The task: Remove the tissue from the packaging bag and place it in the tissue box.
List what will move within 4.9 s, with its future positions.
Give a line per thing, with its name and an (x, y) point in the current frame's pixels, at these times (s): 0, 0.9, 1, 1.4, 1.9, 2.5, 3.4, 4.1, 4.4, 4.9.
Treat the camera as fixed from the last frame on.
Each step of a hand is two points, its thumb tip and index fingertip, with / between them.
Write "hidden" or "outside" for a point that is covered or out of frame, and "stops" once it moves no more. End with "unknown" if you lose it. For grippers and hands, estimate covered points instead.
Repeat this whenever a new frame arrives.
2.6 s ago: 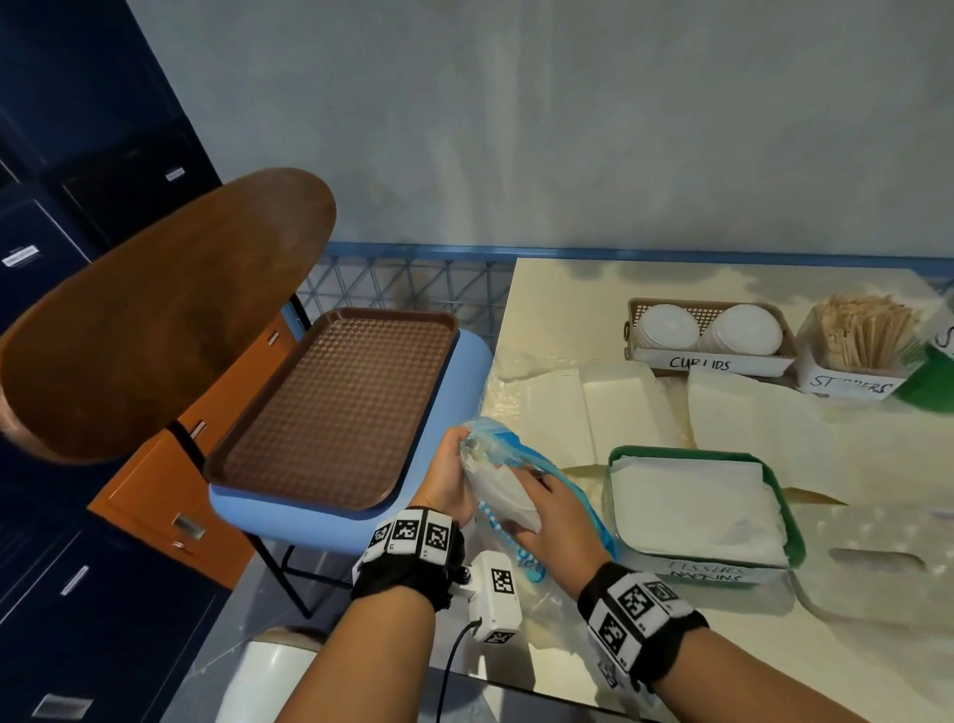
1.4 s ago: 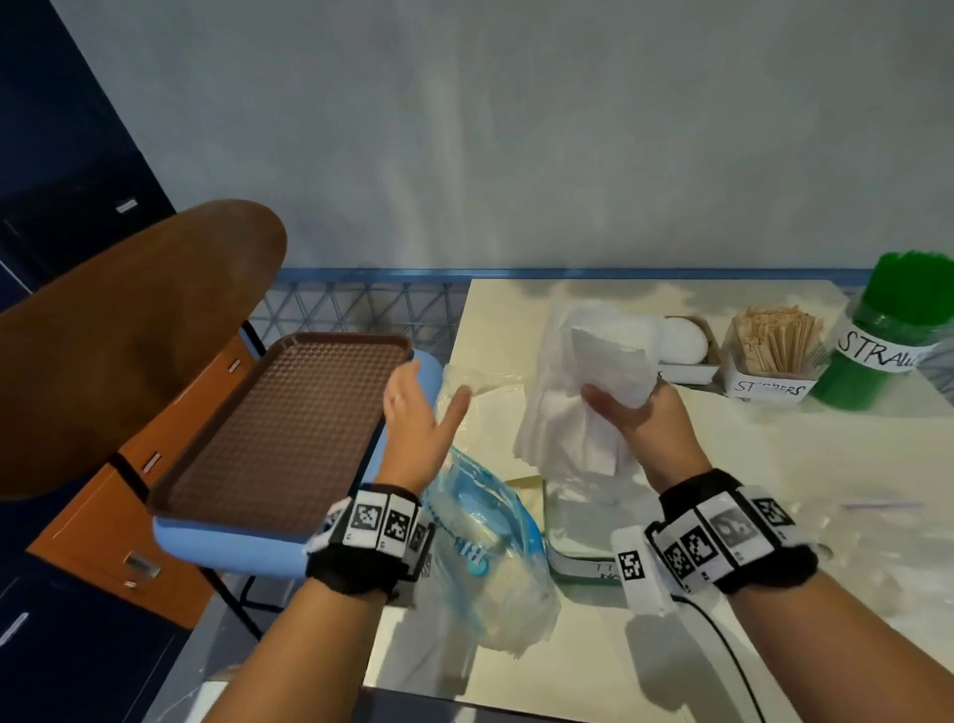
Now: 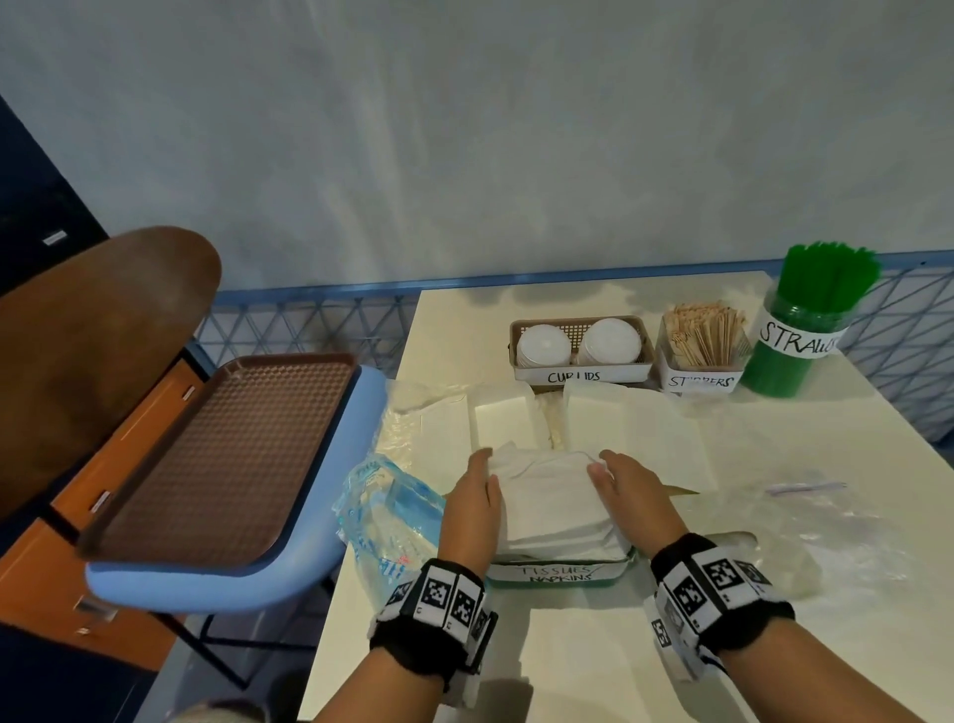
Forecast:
stack of white tissues: (549, 499) (548, 509) (550, 509) (541, 512) (544, 522) (545, 543) stops
single white tissue sheet: hidden hidden hidden hidden hidden (549, 504) (539, 458) (552, 485) (553, 502) (544, 467)
left hand: (489, 470)/(484, 439) (540, 546)/(520, 489) (537, 550)/(523, 507) (519, 510)/(512, 470) (521, 497)/(523, 493) (518, 486)/(507, 475) (471, 439)/(471, 451) (536, 453)/(529, 439) (532, 450)/(530, 437) (508, 433)/(513, 419)
right hand: (590, 465)/(591, 463) (570, 566)/(550, 499) (571, 587)/(559, 518) (564, 510)/(559, 464) (569, 510)/(553, 473) (579, 476)/(571, 482) (604, 450)/(605, 455) (556, 438)/(558, 438) (525, 481)/(519, 452) (556, 442)/(548, 445)

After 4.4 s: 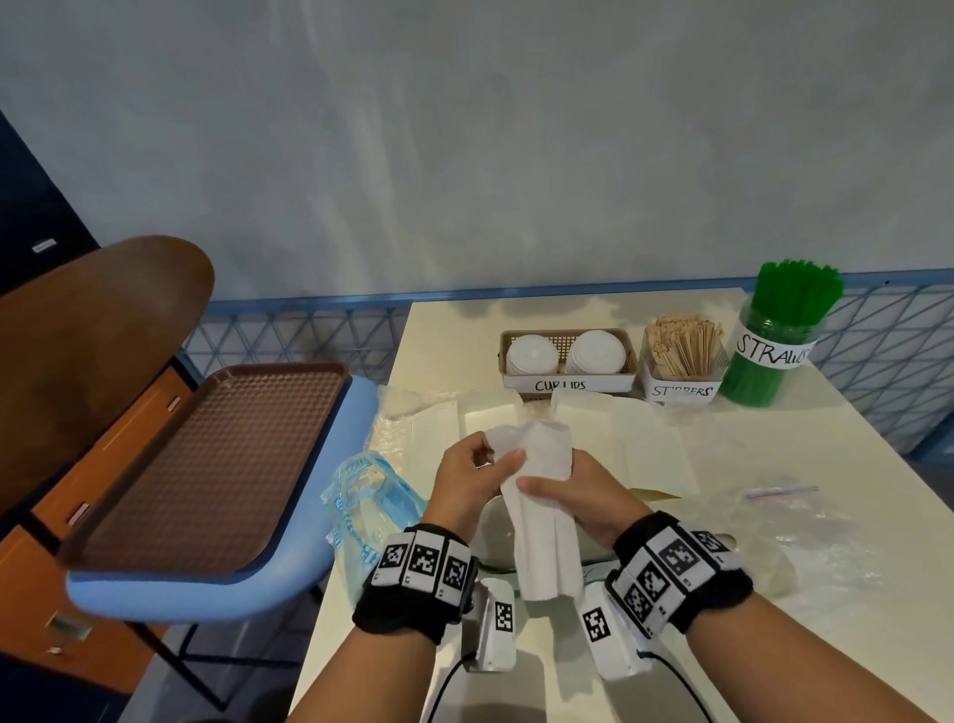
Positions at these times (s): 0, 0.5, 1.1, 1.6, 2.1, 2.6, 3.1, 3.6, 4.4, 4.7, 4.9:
single white tissue sheet: (541, 504) (532, 470) (535, 472) (535, 454) (533, 466) (530, 479) (513, 437) (514, 460) (511, 447) (517, 456) (528, 459)
left hand: (520, 453)/(518, 441) (498, 437)/(502, 424) (519, 457)/(510, 471) (507, 459)/(496, 469) (503, 460)/(495, 469) (499, 460)/(486, 453) (506, 436)/(500, 439) (496, 470)/(499, 474) (498, 457)/(498, 462) (503, 455)/(499, 461) (471, 466)/(465, 465)
right hand: (514, 482)/(508, 455) (544, 445)/(536, 449) (560, 446)/(569, 462) (565, 458)/(579, 469) (548, 455)/(577, 423) (555, 446)/(567, 452) (511, 477)/(523, 465) (508, 484)/(510, 466) (504, 469)/(514, 455) (525, 443)/(529, 452) (571, 411)/(561, 409)

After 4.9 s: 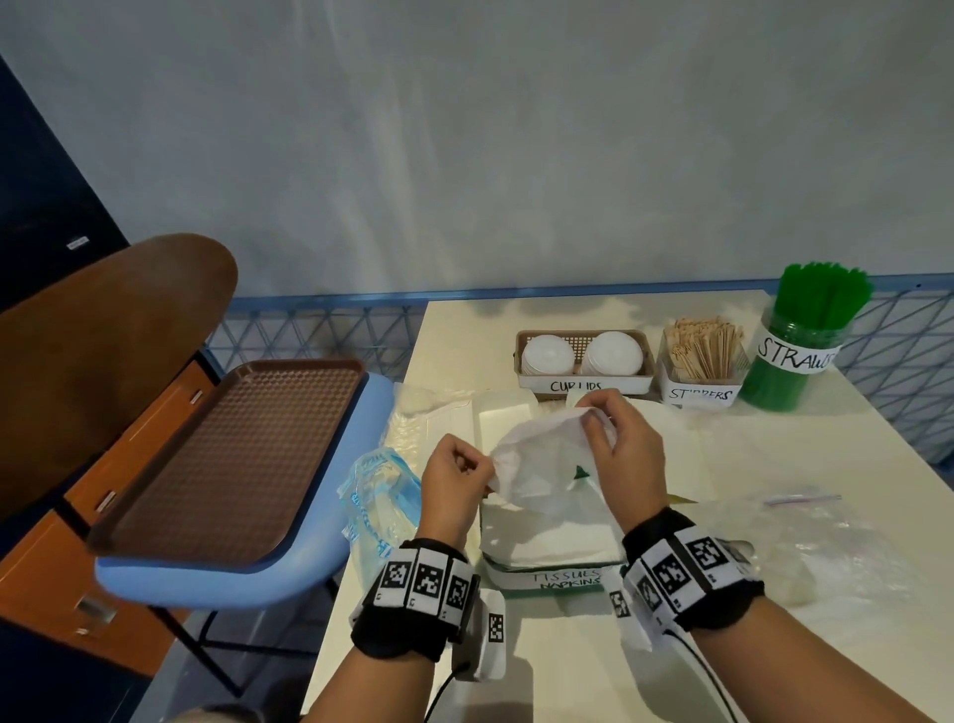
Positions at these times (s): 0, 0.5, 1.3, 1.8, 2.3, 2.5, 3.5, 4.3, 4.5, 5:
single white tissue sheet: (543, 459) (555, 473) (565, 478) (563, 476) (573, 470) (573, 466) hidden (564, 505) stops
translucent slotted tissue box lid: (723, 552) (723, 552) (723, 552) (723, 552) (721, 560) (722, 559) (573, 466) (543, 503) (556, 506) (561, 504)
left hand: (486, 465)/(480, 463) (554, 477)/(536, 441) (513, 475)/(513, 471) (517, 479)/(507, 478) (517, 474)/(507, 479) (520, 462)/(511, 454) (507, 472)/(514, 464) (483, 471)/(496, 486) (477, 472)/(491, 500) (480, 478)/(499, 495)
right hand: (587, 412)/(577, 410) (533, 445)/(512, 417) (566, 536)/(540, 497) (595, 472)/(590, 455) (680, 578)/(685, 545) (674, 576)/(681, 557) (540, 479)/(543, 478) (561, 494)/(556, 463) (587, 499)/(608, 474) (612, 491)/(618, 462)

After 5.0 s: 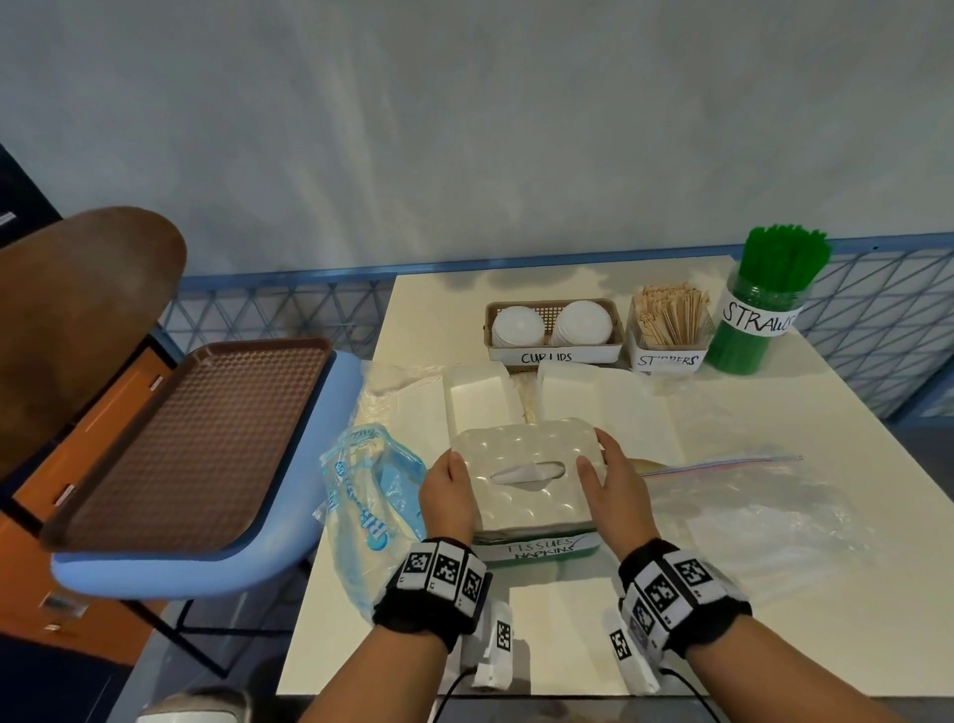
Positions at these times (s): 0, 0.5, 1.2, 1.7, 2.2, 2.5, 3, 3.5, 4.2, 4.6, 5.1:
single white tissue sheet: (526, 473) (526, 473) (526, 473) (526, 473) (526, 473) (535, 469) (542, 466) (542, 330) (401, 248) (418, 288) (421, 291)
green labelled tissue box: (534, 525) (534, 525) (534, 525) (534, 525) (534, 525) (534, 525) (543, 509) (542, 391) (415, 292) (432, 331) (432, 328)
translucent slotted tissue box lid: (529, 474) (531, 482) (537, 486) (539, 487) (537, 486) (536, 484) (539, 483) (536, 359) (413, 272) (430, 309) (428, 306)
left hand: (450, 453)/(470, 469) (450, 457)/(453, 437) (458, 464)/(459, 442) (501, 484)/(496, 467) (512, 499)/(502, 468) (512, 476)/(517, 468) (498, 461)/(467, 457) (494, 319)/(470, 354) (379, 255)/(370, 267) (396, 314)/(386, 303) (439, 330)/(451, 318)
right hand: (581, 459)/(587, 430) (583, 468)/(597, 439) (596, 467)/(604, 434) (577, 467)/(584, 420) (569, 472)/(571, 429) (548, 491)/(537, 490) (586, 449)/(593, 438) (596, 312)/(600, 329) (443, 226)/(445, 256) (453, 274)/(466, 291) (546, 335)/(540, 336)

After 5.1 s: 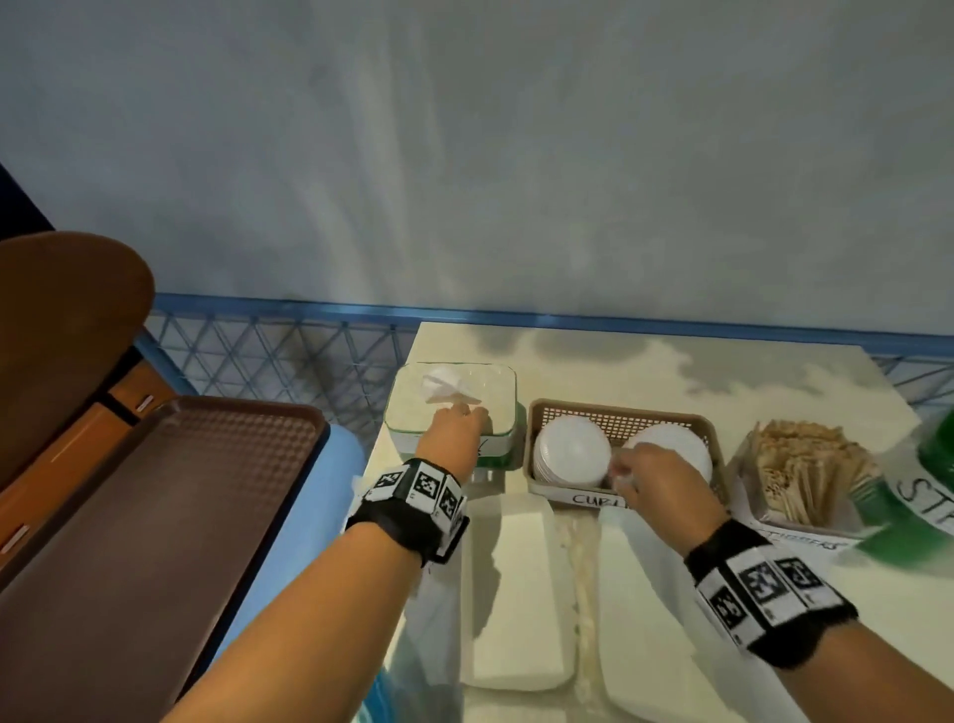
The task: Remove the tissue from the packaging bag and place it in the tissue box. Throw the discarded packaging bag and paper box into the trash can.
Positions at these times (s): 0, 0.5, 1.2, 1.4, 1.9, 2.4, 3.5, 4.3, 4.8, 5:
blue printed tissue packaging bag: (377, 698) (377, 698) (377, 698) (377, 698) (377, 698) (377, 698) (377, 698) (377, 698) outside outside
brown basket of cup lids: (623, 458) (616, 433) (608, 419) (634, 424) (612, 422) stops
container of wooden stirrers: (802, 484) (802, 484) (802, 484) (802, 484) (802, 484) (781, 463) (773, 417) (780, 428) stops
jar of green straws: (917, 499) (917, 499) (917, 499) (917, 499) outside (928, 448) (911, 419) (918, 426) stops
left hand: (463, 439)/(480, 419) (458, 441)/(480, 415) (493, 414)/(487, 403) (604, 390)/(599, 382) (803, 531)/(818, 519) (789, 494)/(786, 489) (774, 442)/(771, 439) outside/(533, 680) outside outside
right hand: (617, 482)/(606, 475) (613, 467)/(604, 463) (625, 414)/(617, 404) (746, 355)/(736, 345) outside outside (947, 446)/(953, 404) outside/(563, 699) outside outside

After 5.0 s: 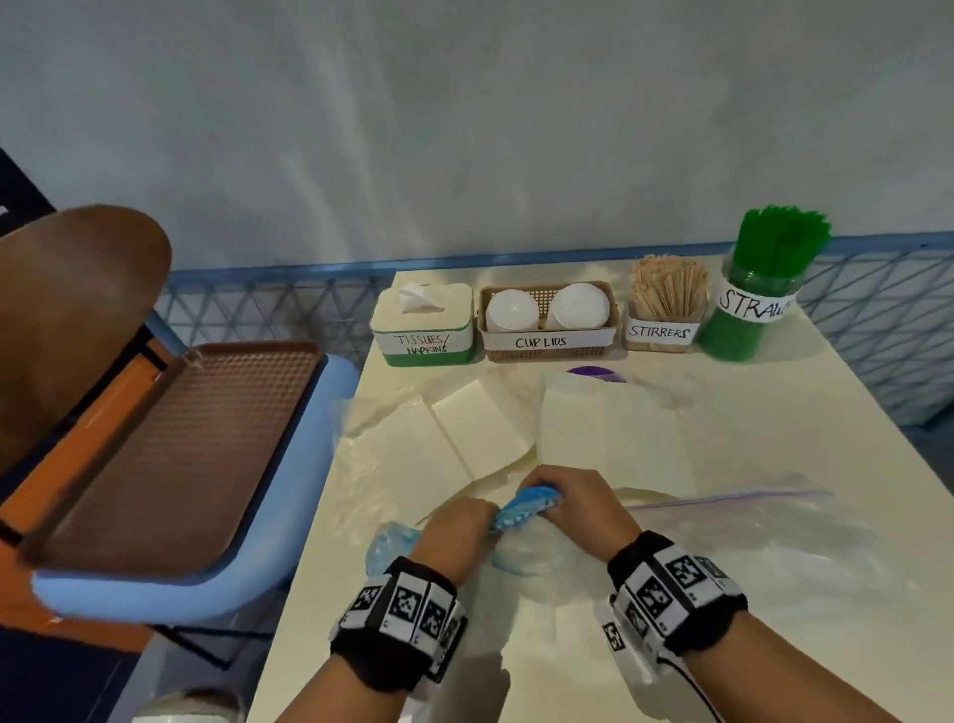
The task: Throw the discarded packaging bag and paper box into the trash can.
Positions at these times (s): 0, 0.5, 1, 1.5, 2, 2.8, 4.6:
blue printed tissue packaging bag: (499, 534) (570, 422) (556, 422) (524, 445) (525, 398) (453, 404) (320, 416)
clear zip bag: (760, 555) (739, 580) (747, 598) (763, 465) (667, 427) (583, 446) (402, 465)
flattened white paper box: (611, 432) (611, 432) (611, 432) (611, 432) (611, 432) (634, 405) (655, 438)
thin clear plastic wrapper: (701, 429) (701, 429) (701, 429) (701, 429) (701, 429) (677, 438) (450, 502)
left hand: (500, 524)/(493, 518) (572, 444)/(582, 445) (618, 441)/(605, 460) (614, 403)/(584, 426) (665, 422)/(661, 420) (567, 426)/(569, 434) (380, 431)/(369, 429)
right hand: (530, 505)/(518, 496) (733, 521)/(724, 444) (753, 567)/(731, 515) (742, 456)/(730, 431) (644, 457)/(627, 430) (710, 377)/(712, 388) (548, 451)/(539, 399)

